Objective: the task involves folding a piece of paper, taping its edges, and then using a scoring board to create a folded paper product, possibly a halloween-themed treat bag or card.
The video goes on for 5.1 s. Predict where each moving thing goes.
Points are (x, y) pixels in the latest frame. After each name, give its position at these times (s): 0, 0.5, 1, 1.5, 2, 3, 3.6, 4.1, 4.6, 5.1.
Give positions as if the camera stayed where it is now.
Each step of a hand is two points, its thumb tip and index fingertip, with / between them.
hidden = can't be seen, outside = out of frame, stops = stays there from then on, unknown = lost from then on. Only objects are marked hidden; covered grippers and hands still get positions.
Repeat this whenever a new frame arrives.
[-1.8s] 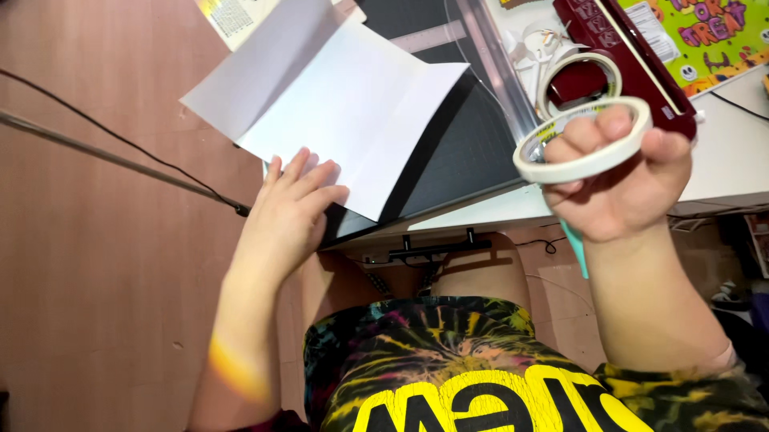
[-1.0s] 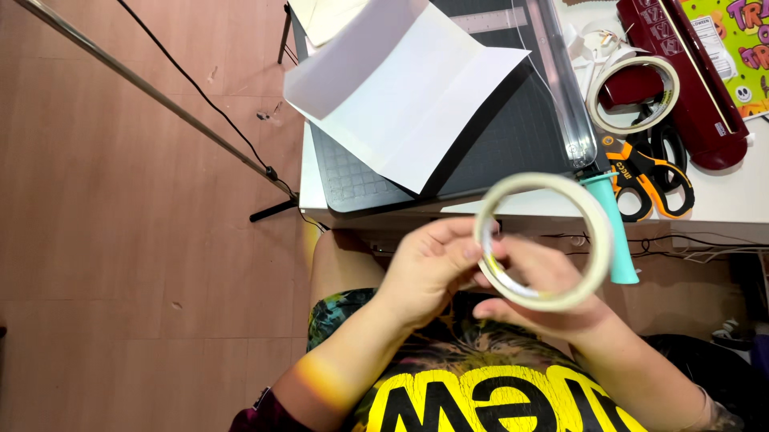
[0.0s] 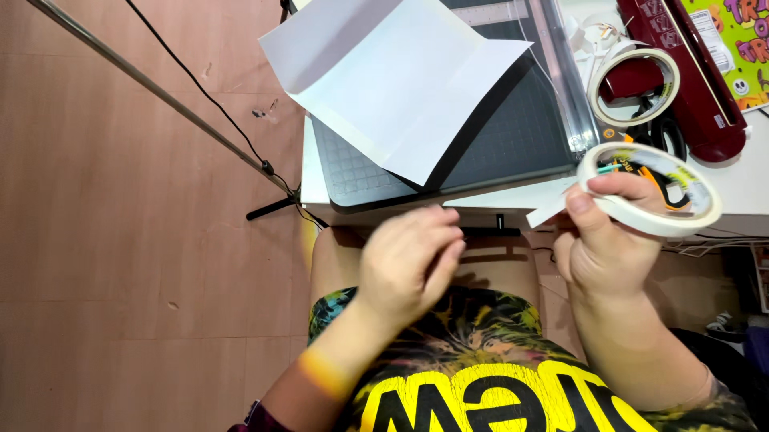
folded white paper with Halloween print: (390, 82) (397, 85) (399, 81) (396, 79) (395, 77) (400, 81) (404, 73) (403, 75) (405, 69) (415, 65)
white tape roll: (649, 190) (575, 121) (508, 117) (500, 123) (501, 122) (517, 100) (527, 104) (526, 106) (517, 103) (517, 97)
left hand: (462, 243)/(460, 236) (416, 173)/(427, 142) (416, 160)/(427, 135) (420, 165)/(427, 152) (402, 193)/(417, 174) (405, 191)/(423, 174) (404, 187)/(424, 174) (407, 186)/(426, 174) (475, 185)/(462, 134) (427, 203)/(431, 172)
right hand: (577, 191)/(601, 188) (491, 138)/(504, 130) (441, 153)/(451, 141) (437, 159)/(443, 150) (441, 157)/(445, 148) (447, 138)/(453, 120) (451, 136)/(470, 110) (451, 136)/(471, 112) (455, 132)/(467, 114) (453, 128)/(466, 109)

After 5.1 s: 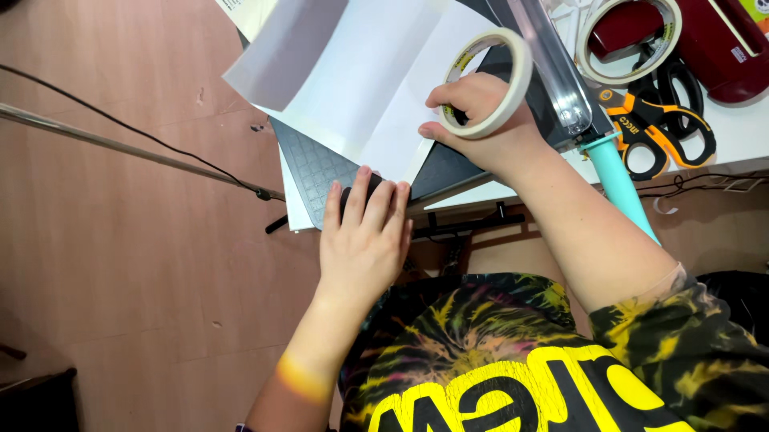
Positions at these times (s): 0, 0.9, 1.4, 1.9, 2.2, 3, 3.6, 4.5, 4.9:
folded white paper with Halloween print: (367, 74) (338, 97) (337, 99) (339, 99) (338, 98) (337, 92) stops
white tape roll: (485, 83) (470, 103) (487, 88) (488, 87) (487, 86) (488, 87) (487, 88) (518, 47) (533, 39)
left hand: (406, 217)/(403, 185) (395, 214)/(387, 178) (395, 198)/(388, 172) (393, 198)/(388, 172) (394, 200)/(390, 172) (438, 195)/(404, 162) (461, 174)/(444, 137) (467, 173)/(440, 131) (473, 168)/(440, 132)
right hand: (424, 129)/(433, 107) (411, 141)/(417, 109) (436, 131)/(445, 114) (436, 131)/(445, 113) (434, 130)/(444, 115) (435, 130)/(444, 114) (433, 128)/(443, 115) (470, 97)/(473, 83) (481, 88)/(486, 73)

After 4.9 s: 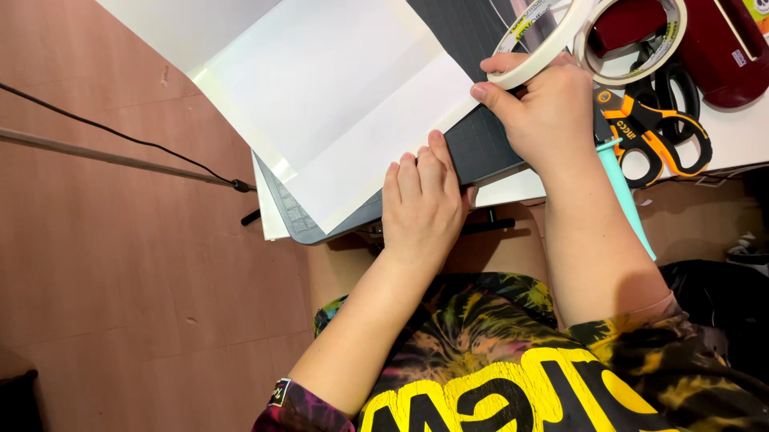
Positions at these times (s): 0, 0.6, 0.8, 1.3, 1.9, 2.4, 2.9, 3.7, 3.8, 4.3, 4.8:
folded white paper with Halloween print: (318, 84) (320, 85) (320, 85) (320, 83) (317, 76) (328, 74) (319, 77) (307, 71) (307, 71) (299, 69) (299, 71)
white tape roll: (541, 36) (530, 37) (529, 38) (524, 36) (521, 29) (495, 14) (460, 45) (427, 80) (427, 80) (423, 80) (416, 76)
orange and black scissors: (640, 127) (640, 127) (640, 127) (640, 127) (640, 127) (640, 127) (635, 124) (631, 212) (575, 203) (542, 182) (543, 182)
left hand: (469, 175)/(435, 135) (466, 176)/(433, 136) (468, 177)/(434, 136) (485, 178)/(438, 132) (492, 178)/(442, 114) (391, 227)/(346, 195) (425, 117)/(437, 79) (443, 122)/(433, 126) (444, 122)/(433, 128) (437, 122)/(433, 124) (438, 115)/(428, 119)
right hand: (478, 85)/(484, 70) (479, 87)/(483, 71) (477, 85)/(483, 74) (477, 85)/(481, 68) (472, 86)/(477, 64) (477, 93)/(493, 41) (651, 151)/(658, 112) (711, 246)/(592, 211) (635, 231)/(557, 213) (590, 196)/(535, 201) (596, 188)/(543, 197)

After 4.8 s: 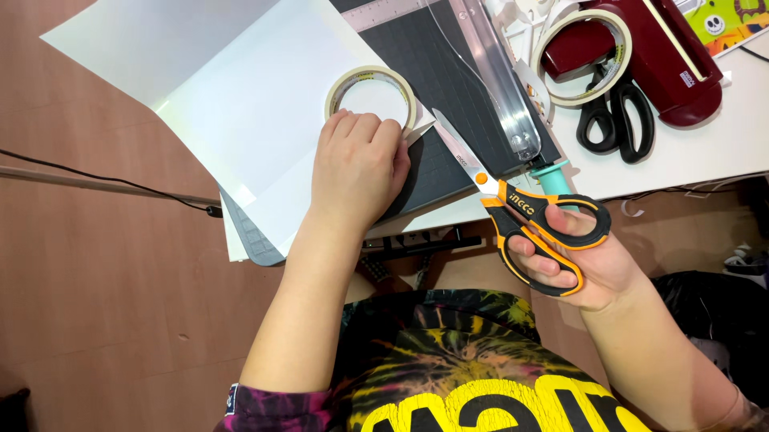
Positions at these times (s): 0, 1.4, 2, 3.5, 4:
folded white paper with Halloween print: (258, 102) (257, 117) (257, 117) (309, 183) (344, 189)
white tape roll: (371, 104) (377, 84) (493, 120) (590, 89) (590, 89)
orange and black scissors: (505, 202) (563, 120) (553, 127) stops
left hand: (399, 139)/(389, 143) (389, 131)/(432, 102) (510, 186)/(558, 179) (311, 302)/(291, 275) (354, 280)/(327, 254)
right hand: (552, 207)/(504, 216) (573, 153)/(564, 114) (582, 98)/(572, 72) (336, 282)/(334, 267) (330, 284)/(342, 276)

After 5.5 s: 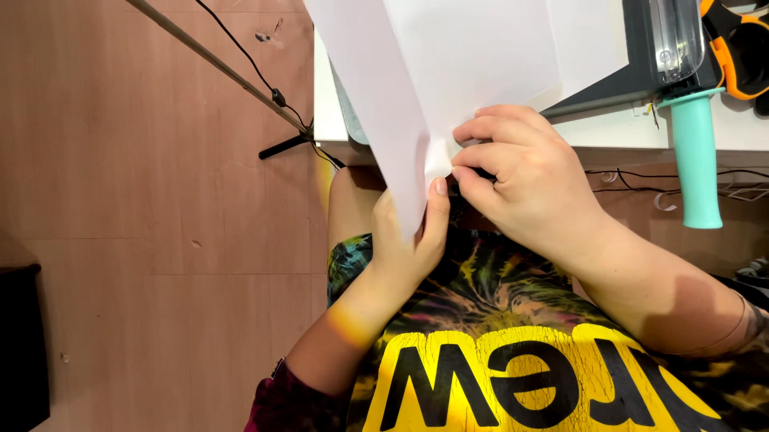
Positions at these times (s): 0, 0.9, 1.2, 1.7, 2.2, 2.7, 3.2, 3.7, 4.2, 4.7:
folded white paper with Halloween print: (475, 58) (465, 49) (477, 48) (492, 17) outside outside outside (745, 60) outside outside
white tape backing strip: hidden (459, 157) (554, 107) outside outside stops
left hand: (437, 184)/(446, 174) (448, 179)/(450, 163) (437, 169)/(451, 168) (455, 143)/(471, 156) (470, 117)/(558, 100) outside (549, 203)/(503, 165) (634, 113)/(601, 81) (691, 125)/(682, 119) (616, 98)/(615, 83)
right hand: (461, 162)/(457, 164) (462, 157)/(468, 158) (588, 91)/(583, 94) outside outside outside outside outside outside outside

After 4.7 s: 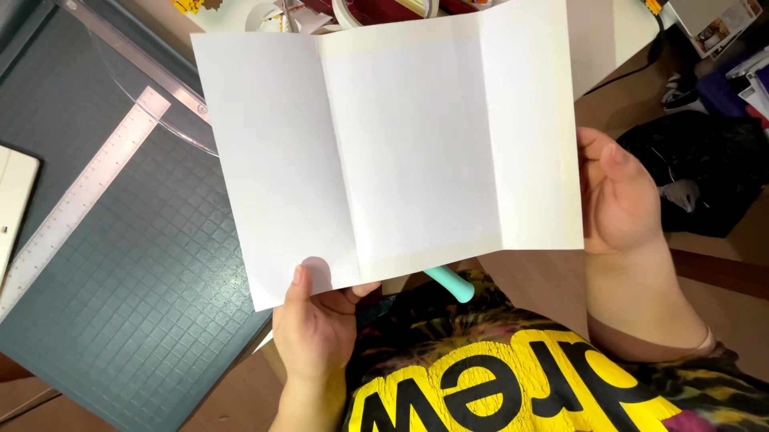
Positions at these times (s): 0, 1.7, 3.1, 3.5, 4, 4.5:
folded white paper with Halloween print: (411, 150) (194, 238) (230, 204) stops
left hand: (302, 270)/(308, 240) (137, 397)/(139, 340) (241, 303)/(195, 268) stops
right hand: (605, 152)/(550, 138) (287, 275)/(267, 275) (286, 244)/(270, 232) (286, 244)/(272, 236) stops

